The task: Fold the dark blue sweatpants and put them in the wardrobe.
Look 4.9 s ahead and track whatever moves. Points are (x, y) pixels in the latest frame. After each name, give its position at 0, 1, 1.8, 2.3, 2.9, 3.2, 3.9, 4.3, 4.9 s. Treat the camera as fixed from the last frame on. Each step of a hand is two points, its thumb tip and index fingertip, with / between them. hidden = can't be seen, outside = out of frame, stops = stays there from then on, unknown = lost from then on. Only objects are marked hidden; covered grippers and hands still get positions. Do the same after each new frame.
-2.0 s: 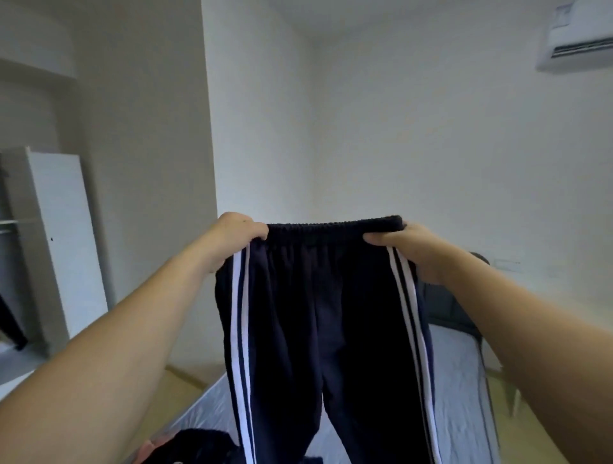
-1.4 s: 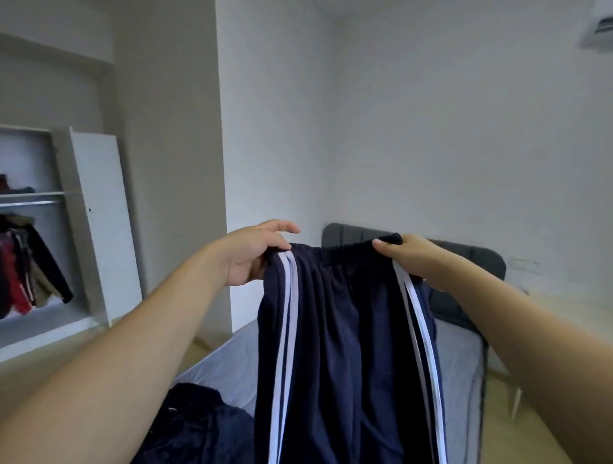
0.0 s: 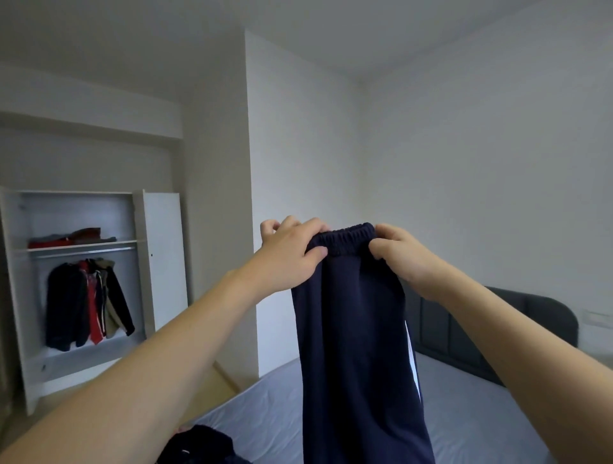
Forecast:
dark blue sweatpants with white stripes: (356, 364) (299, 438) outside outside outside outside outside outside outside
left hand: (321, 241)/(331, 234) (315, 322)/(315, 333) outside outside outside outside outside outside outside
right hand: (368, 253)/(360, 252) (359, 340)/(365, 327) outside outside outside outside outside outside outside

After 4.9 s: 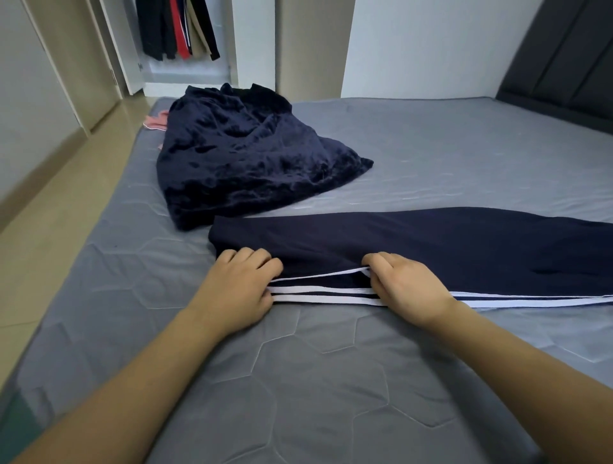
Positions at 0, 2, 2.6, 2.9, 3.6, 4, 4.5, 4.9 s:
dark blue sweatpants with white stripes: (445, 256) (446, 254) (433, 263) (403, 265) (530, 262) (533, 266) (525, 265) (518, 268)
left hand: (264, 292)/(268, 282) (477, 307)/(472, 276) (244, 268)/(220, 255) (218, 237)/(221, 243) (384, 152)/(389, 147) outside/(587, 197) (539, 217)/(538, 221) (537, 222)/(519, 224)
right hand: (373, 271)/(369, 267) (596, 282)/outside (338, 274)/(350, 248) (229, 319)/(248, 280) (463, 232)/(453, 229) outside (604, 271)/(611, 272) (603, 259)/(597, 259)

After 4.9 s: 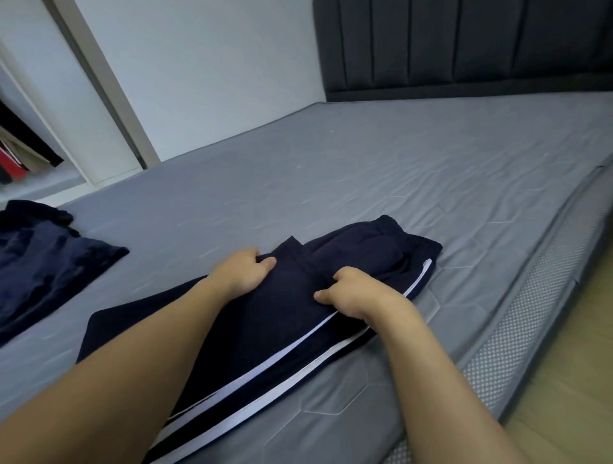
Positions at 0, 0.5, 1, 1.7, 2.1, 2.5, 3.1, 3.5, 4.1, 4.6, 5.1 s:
dark blue sweatpants with white stripes: (278, 320) (317, 307) (310, 311) (303, 306) (298, 302) (284, 310) outside (119, 385) (210, 343) (189, 337) (183, 348)
left hand: (272, 258)/(262, 266) (334, 231)/(322, 236) (306, 241)/(290, 259) (246, 292)/(235, 269) (194, 311)/(158, 301) (150, 316)/(150, 314) outside (39, 302)/(53, 292) (192, 284)/(182, 274) (177, 442)/(163, 402) (119, 458)/(136, 406)
right hand: (313, 292)/(326, 286) (417, 245)/(413, 254) (414, 221)/(437, 220) (327, 267)/(341, 242) (325, 267)/(339, 243) (201, 450)/(211, 396) outside (104, 408)/(100, 410) (269, 319)/(268, 295) (217, 319)/(255, 321) (223, 318)/(258, 314)

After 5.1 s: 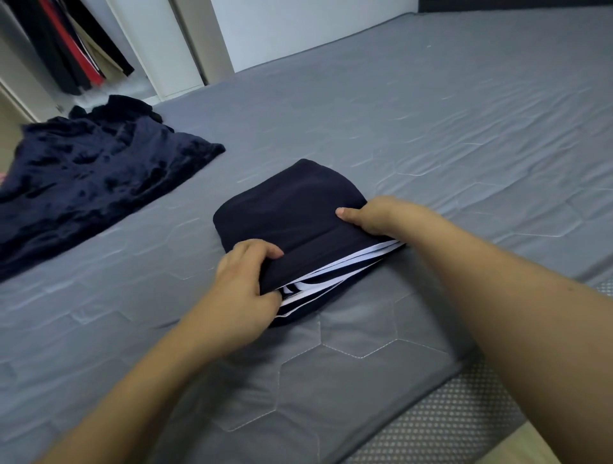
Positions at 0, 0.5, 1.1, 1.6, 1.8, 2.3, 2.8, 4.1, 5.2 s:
dark blue sweatpants with white stripes: (297, 230) (301, 223) (303, 225) (304, 227) (298, 233) (297, 231) (308, 236) hidden hidden
left hand: (272, 289)/(285, 254) (273, 287)/(300, 268) (276, 276)/(282, 266) (267, 286)/(256, 284) (236, 323)/(254, 323) (295, 318)/(296, 292) (263, 190)/(239, 194) unknown
right hand: (339, 207)/(362, 214) (338, 208)/(363, 216) (343, 206)/(366, 218) (346, 205)/(370, 226) (346, 205)/(369, 225) (344, 206)/(369, 230) (376, 209)/(373, 214) unknown

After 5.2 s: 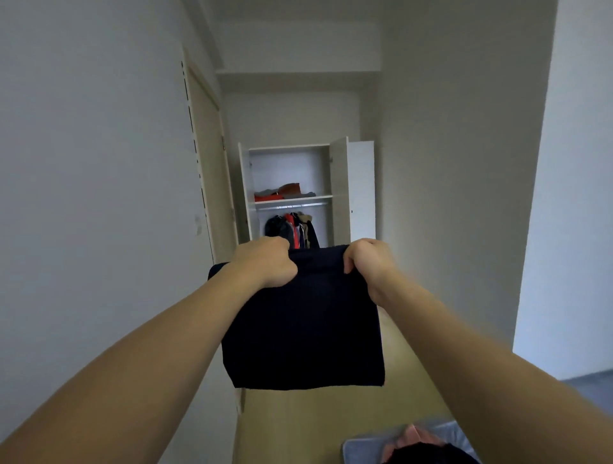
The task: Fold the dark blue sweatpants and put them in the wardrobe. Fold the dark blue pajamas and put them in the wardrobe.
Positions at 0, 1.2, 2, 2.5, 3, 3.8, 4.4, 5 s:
dark blue sweatpants with white stripes: (305, 320) (287, 207) (276, 187) (271, 187) (267, 204) (271, 198) (268, 192) hidden
left hand: (281, 264)/(284, 265) (282, 196)/(284, 198) (271, 178)/(271, 178) (265, 175)/(263, 176) (262, 195)/(259, 198) (267, 191)/(263, 192) (296, 186)/(296, 183) (335, 198)/(338, 194)
right hand: (347, 271)/(344, 258) (298, 197)/(298, 196) (284, 178)/(284, 176) (277, 176)/(277, 172) (276, 194)/(277, 190) (279, 190)/(282, 190) (305, 188)/(310, 185) (342, 203)/(349, 198)

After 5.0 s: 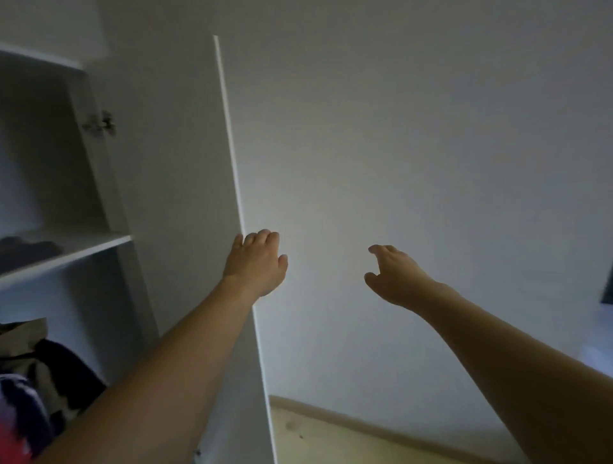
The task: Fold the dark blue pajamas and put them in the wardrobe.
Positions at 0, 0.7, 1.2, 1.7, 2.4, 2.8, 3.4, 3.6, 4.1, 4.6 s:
left hand: (282, 254)/(272, 238) outside outside outside outside outside outside outside unknown
right hand: (369, 271)/(372, 245) outside outside outside outside outside outside outside outside outside

